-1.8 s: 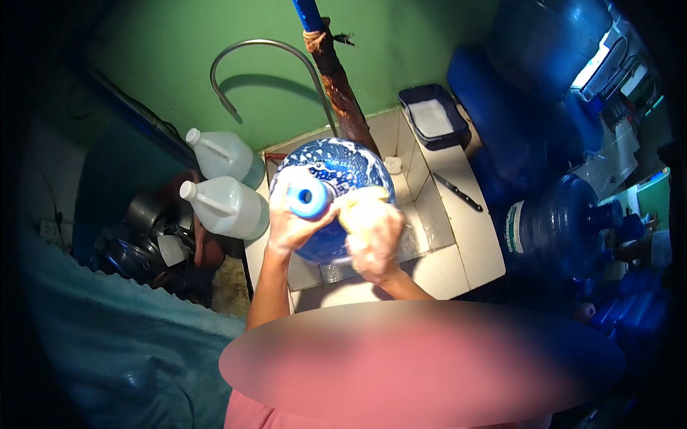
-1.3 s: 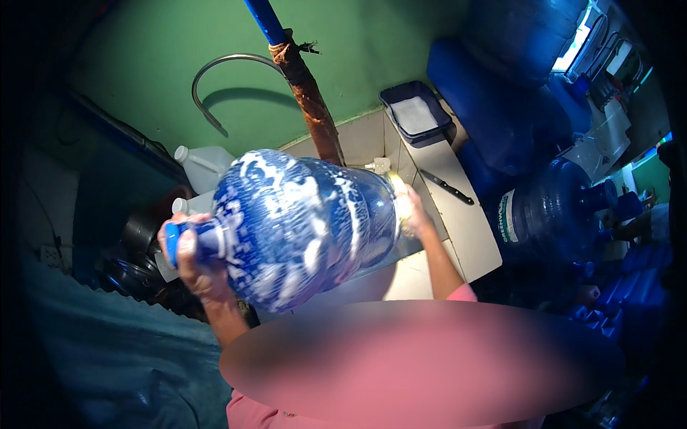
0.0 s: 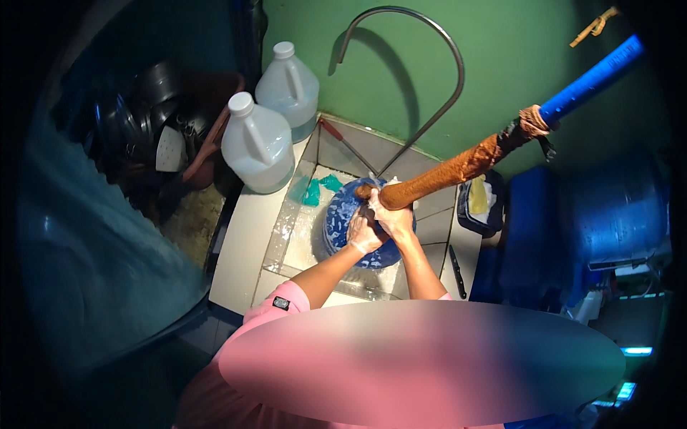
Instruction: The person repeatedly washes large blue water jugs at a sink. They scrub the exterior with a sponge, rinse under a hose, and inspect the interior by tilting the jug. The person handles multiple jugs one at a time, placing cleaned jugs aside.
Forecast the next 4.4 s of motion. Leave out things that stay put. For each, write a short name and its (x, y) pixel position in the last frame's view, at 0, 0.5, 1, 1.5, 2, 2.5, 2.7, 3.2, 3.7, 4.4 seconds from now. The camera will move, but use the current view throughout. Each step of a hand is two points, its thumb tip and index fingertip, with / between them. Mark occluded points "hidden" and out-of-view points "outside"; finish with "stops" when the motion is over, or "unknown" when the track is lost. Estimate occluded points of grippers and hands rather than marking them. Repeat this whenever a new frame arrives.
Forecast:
large blue water jug: (365, 223) (367, 223) (376, 242) (367, 234) (371, 222) (371, 222) (371, 222) (371, 222) (371, 222) (366, 220)
hose with brown cloth sleeve: (451, 172) (439, 168) (405, 159) (426, 160) (424, 161) (423, 196) (444, 201) (460, 159) (467, 160) (449, 191)
left hand: (394, 226)/(384, 202) (366, 222)/(363, 200) (390, 203)/(399, 189) (376, 208)/(386, 191) (330, 209)/(325, 202) (320, 198)/(326, 204) (315, 198)/(324, 207) (319, 188)/(326, 198) (360, 196)/(356, 181) (384, 219)/(381, 192)
right hand: (369, 197)/(380, 192) (381, 173)/(378, 188) (356, 187)/(358, 184) (354, 185)/(360, 181) (352, 177)/(363, 170) (359, 239)/(359, 225) (396, 249)/(396, 237) (380, 179)/(377, 173) (396, 181)/(397, 183) (357, 229)/(373, 220)

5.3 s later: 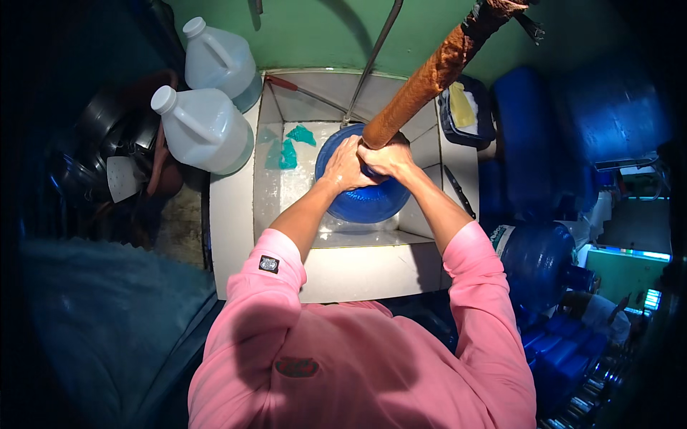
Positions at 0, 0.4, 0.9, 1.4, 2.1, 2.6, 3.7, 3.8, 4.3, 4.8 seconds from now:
hose with brown cloth sleeve: (424, 86) (450, 95) (421, 77) (431, 74) (411, 78) (397, 73) (388, 82) (389, 83) (391, 76) (395, 73)
small blue jug cap: (392, 195) (400, 212) (386, 232) stops
left hand: (377, 178)/(367, 140) (387, 173)/(376, 138) (398, 168)/(380, 144) (407, 139)/(400, 108) (384, 140)/(378, 124) (376, 133)/(370, 121) (377, 140)/(371, 127) (377, 142)/(371, 129) (388, 139)/(375, 130) (379, 137)/(373, 126)
right hand: (357, 145)/(366, 143) (405, 164)/(413, 164) (393, 126)/(395, 117) (349, 148)/(361, 131) (341, 151)/(346, 138) (349, 139)/(357, 130) (365, 132)/(360, 134) (362, 135)/(360, 134) (345, 150)/(353, 142) (350, 139)/(359, 137)

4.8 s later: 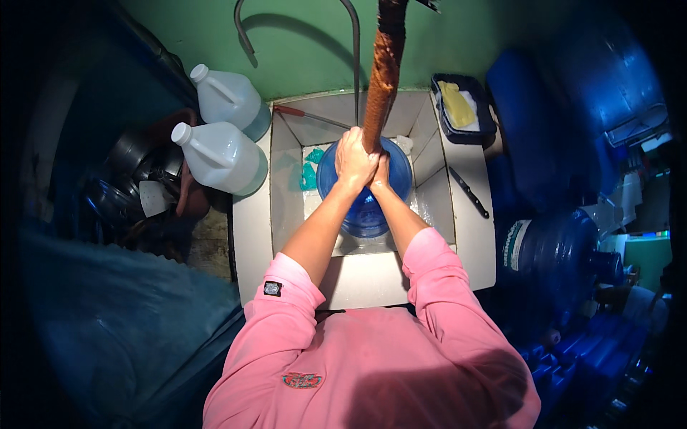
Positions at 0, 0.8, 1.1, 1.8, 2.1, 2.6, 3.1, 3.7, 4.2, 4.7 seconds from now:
hose with brown cloth sleeve: (381, 86) (392, 82) (392, 82) (389, 81) (389, 81) (390, 82) (389, 81) (390, 84) (389, 84) (396, 89)
left hand: (377, 148)/(370, 138) (383, 153)/(374, 136) (383, 152)/(374, 138) (379, 151)/(371, 139) (379, 151)/(372, 140) (380, 152)/(372, 141) (380, 152)/(372, 141) (381, 153)/(372, 142) (380, 156)/(371, 145) (387, 173)/(381, 156)
right hand: (356, 154)/(364, 151) (362, 157)/(367, 154) (362, 157)/(368, 155) (361, 156)/(365, 154) (361, 155)/(367, 155) (361, 157)/(366, 155) (360, 158)/(366, 155) (359, 158)/(366, 151) (364, 154)/(367, 152) (365, 177)/(369, 167)

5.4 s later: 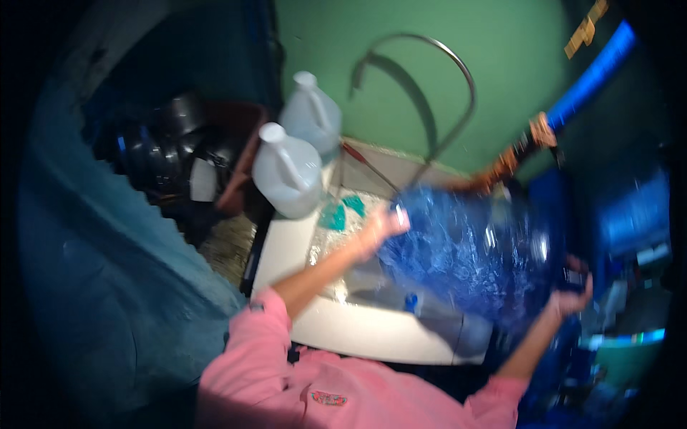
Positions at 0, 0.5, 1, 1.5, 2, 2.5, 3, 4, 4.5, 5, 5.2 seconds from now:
large blue water jug: (472, 252) (455, 280) (353, 127) (402, 172) (412, 156) (414, 154) (415, 149) (423, 218) (418, 256) (408, 248) (405, 246)
hose with brown cloth sleeve: (502, 166) (502, 166) (502, 166) (502, 166) (502, 166) (502, 166) (502, 166) (502, 166) (502, 166) (488, 173) (507, 174)
left hand: (405, 225)/(399, 207) (354, 243)/(346, 215) (356, 276)/(399, 151) (316, 274)/(444, 72) (370, 287)/(526, 65) (368, 264)/(546, 87) (384, 266)/(573, 89) (383, 394)/(500, 255) (390, 206)/(376, 179) (439, 150)/(451, 146) (454, 134)/(464, 128)
right hand: (589, 283)/(585, 267) (562, 325)/(564, 305) (428, 241)/(414, 227) (422, 242)/(408, 238) (418, 226)/(403, 224) (413, 223)/(398, 222) (408, 221)/(394, 220) (413, 237)/(399, 237) (476, 253)/(483, 247) (404, 217)/(415, 212) (397, 209)/(409, 202)

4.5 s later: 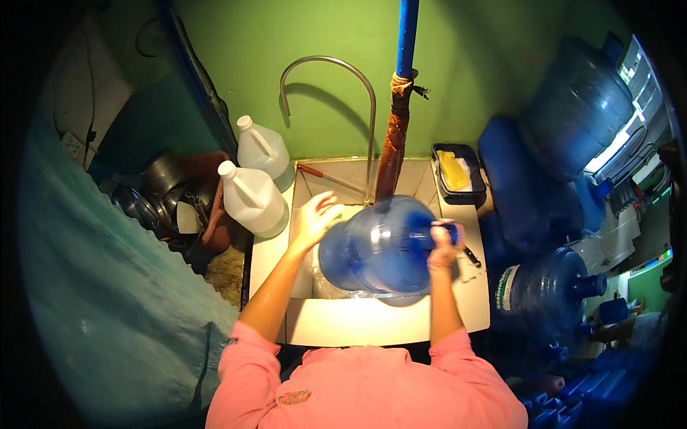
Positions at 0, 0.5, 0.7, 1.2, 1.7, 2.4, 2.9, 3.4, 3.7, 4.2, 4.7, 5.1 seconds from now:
large blue water jug: (384, 247) (379, 244) (375, 243) (376, 245) (375, 245) (373, 202) (365, 238) (362, 245) (363, 254) (438, 250) (376, 222) (342, 171)
hose with brown cloth sleeve: (394, 142) (387, 150) (382, 143) (390, 148) (393, 148) (399, 123) (402, 149) (386, 152) (353, 135) (365, 150) stops
left hand: (341, 209)/(329, 191) (365, 148)/(375, 142) (363, 131)/(373, 123) (387, 202)/(380, 182) (388, 189)/(389, 191) (406, 153)/(385, 107) (403, 185)/(399, 169) (398, 189)/(388, 178) (368, 137)/(367, 122) (354, 251)/(353, 228) (286, 256)/(280, 204) (271, 238)/(284, 113)
right hand: (437, 228)/(444, 221) (366, 217)/(377, 210) (356, 212)/(369, 204) (365, 212)/(369, 205) (357, 220)/(372, 215) (388, 160)/(391, 158) (370, 226)/(365, 202) (366, 232)/(360, 202) (380, 221)/(381, 208) (566, 201)/(555, 188) (522, 223)/(509, 214) (430, 228)/(411, 221)

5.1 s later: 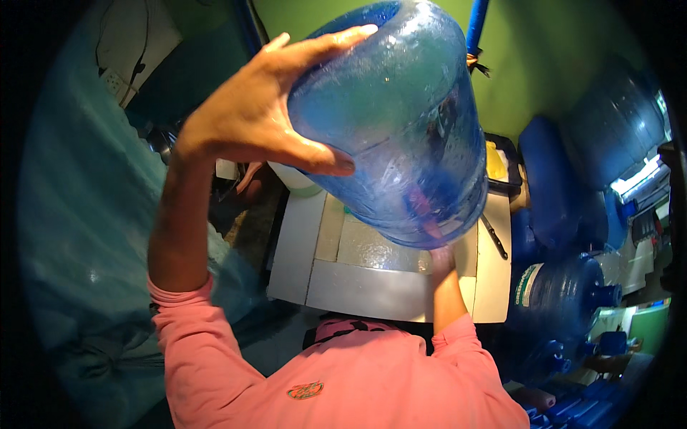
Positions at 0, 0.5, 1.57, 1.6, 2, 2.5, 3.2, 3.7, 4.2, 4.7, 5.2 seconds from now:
large blue water jug: (397, 129) (387, 124) (399, 123) (400, 124) (383, 176) (367, 193) (296, 204) (297, 206) (287, 207) (293, 202) (290, 193)
small blue jug cap: (433, 234) (433, 234) (433, 234) (433, 234) (433, 234) (433, 234) (433, 234) (409, 235) (400, 214) (406, 211) (409, 210)
left hand: (334, 165)/(368, 50) (329, 140)/(400, 23) (355, 160)/(437, 49) (361, 165)/(445, 53) (343, 252)/(365, 155) (268, 238)/(245, 208) (219, 166)/(199, 142) (232, 151)/(208, 128) (207, 176)/(193, 144) (223, 175)/(205, 140) (234, 172)/(210, 138)
right hand: (466, 207)/(449, 197) (437, 203)/(418, 192) (415, 200)/(392, 191) (413, 200)/(390, 192) (433, 216)/(412, 213) (453, 159)/(450, 138) (407, 246)/(416, 238) (403, 240)/(409, 234) (399, 207)/(396, 209) (405, 204)/(400, 206) (413, 208)/(406, 206)

